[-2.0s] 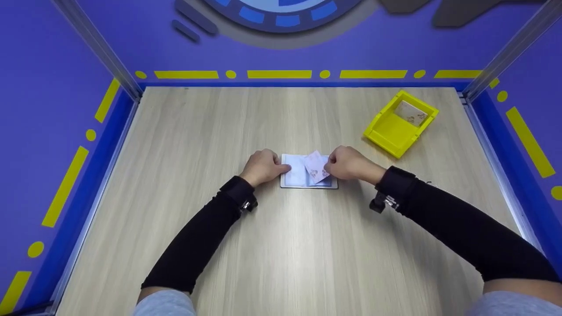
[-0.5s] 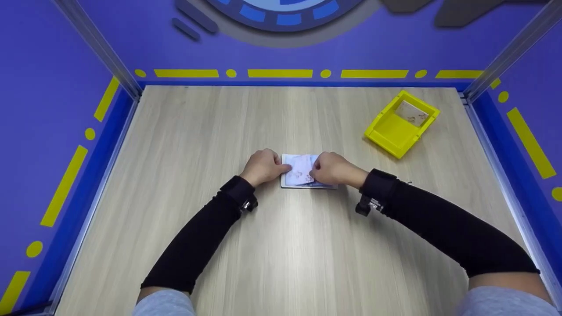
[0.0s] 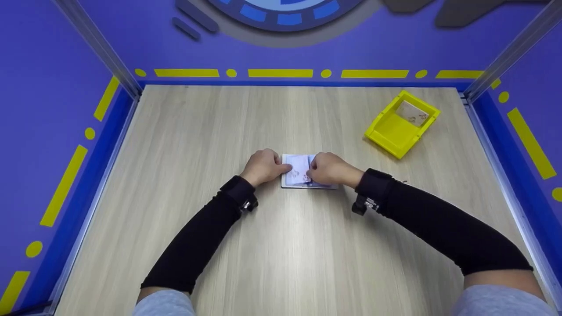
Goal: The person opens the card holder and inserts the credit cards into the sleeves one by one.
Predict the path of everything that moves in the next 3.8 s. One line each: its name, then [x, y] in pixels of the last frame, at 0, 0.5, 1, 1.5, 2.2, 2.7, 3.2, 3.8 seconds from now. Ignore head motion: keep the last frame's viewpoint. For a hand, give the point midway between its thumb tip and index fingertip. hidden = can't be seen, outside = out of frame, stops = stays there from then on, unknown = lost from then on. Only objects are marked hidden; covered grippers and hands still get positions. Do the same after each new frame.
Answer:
right hand: [316, 178] [311, 179] [318, 164] [330, 161] [329, 163] [328, 163] [329, 162] [324, 158]

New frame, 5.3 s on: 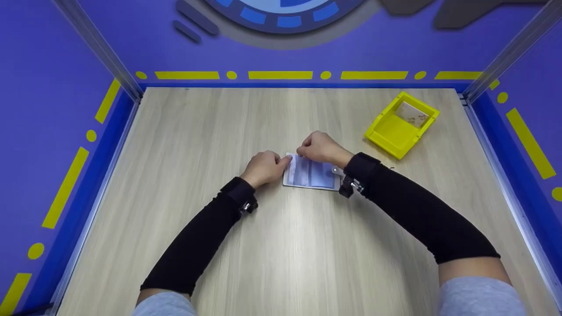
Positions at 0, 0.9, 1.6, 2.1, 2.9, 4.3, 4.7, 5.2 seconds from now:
pale pink patterned card: [412, 114] [412, 114] [412, 114] [412, 114] [411, 114] [414, 109] [400, 103] [363, 112]
right hand: [304, 158] [302, 159] [346, 126] [416, 118] [430, 115] [433, 111] [413, 108] [377, 118]

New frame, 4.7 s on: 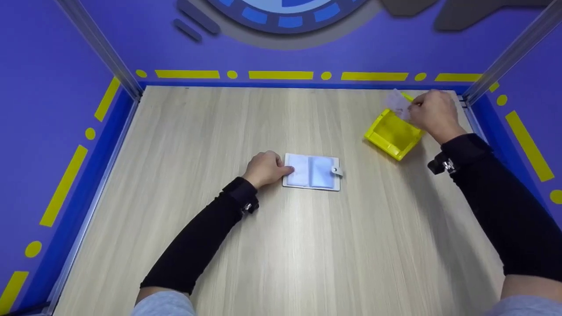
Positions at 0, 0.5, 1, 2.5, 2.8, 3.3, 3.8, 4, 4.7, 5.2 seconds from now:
pale pink patterned card: [400, 104] [364, 113] [328, 149] [315, 168] [312, 167] [304, 167] [300, 168] [299, 167] [295, 167] [293, 167]
right hand: [414, 109] [377, 119] [342, 154] [330, 177] [328, 177] [324, 178] [320, 179] [319, 179] [316, 180] [311, 180]

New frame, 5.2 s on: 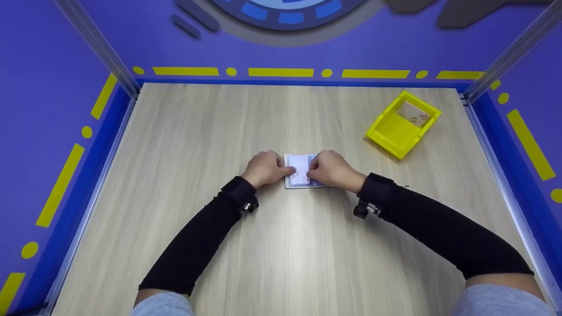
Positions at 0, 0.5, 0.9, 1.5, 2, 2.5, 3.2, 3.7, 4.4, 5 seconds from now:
white card holder with clear sleeves: [313, 171] [313, 171] [313, 171] [313, 171] [313, 171] [313, 170] [327, 167] [326, 168] [317, 169] [317, 172]
pale pink patterned card: [299, 169] [312, 171] [312, 171] [312, 171] [312, 171] [312, 171] [312, 171] [312, 171] hidden hidden
right hand: [312, 179] [318, 166] [333, 161] [341, 173] [352, 170] [357, 171] [371, 157] [348, 154] [309, 158] [300, 165]

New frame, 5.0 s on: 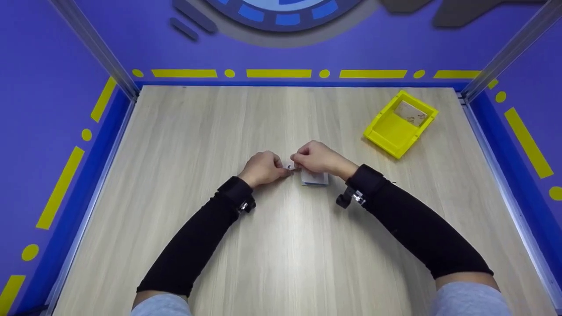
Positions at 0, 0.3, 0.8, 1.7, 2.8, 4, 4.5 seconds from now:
white card holder with clear sleeves: [314, 172] [315, 170] [315, 167] [315, 166] [310, 165] [310, 158] [305, 162]
left hand: [288, 178] [288, 174] [299, 165] [307, 167] [295, 173] [296, 169] [294, 166]
right hand: [298, 166] [311, 166] [326, 162] [333, 165] [320, 163] [313, 163] [305, 170]

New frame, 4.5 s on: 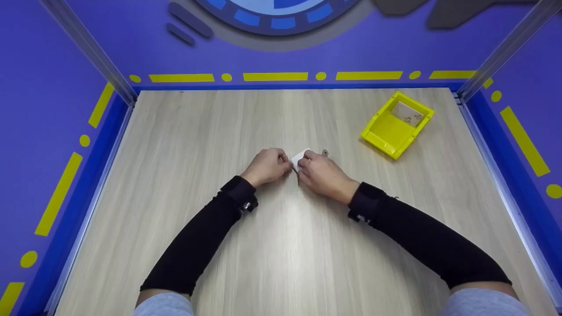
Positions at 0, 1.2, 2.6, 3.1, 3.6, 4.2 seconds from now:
left hand: [292, 169] [298, 173] [298, 179] stops
right hand: [303, 172] [329, 177] [332, 168] [322, 167] [313, 170] [314, 169]

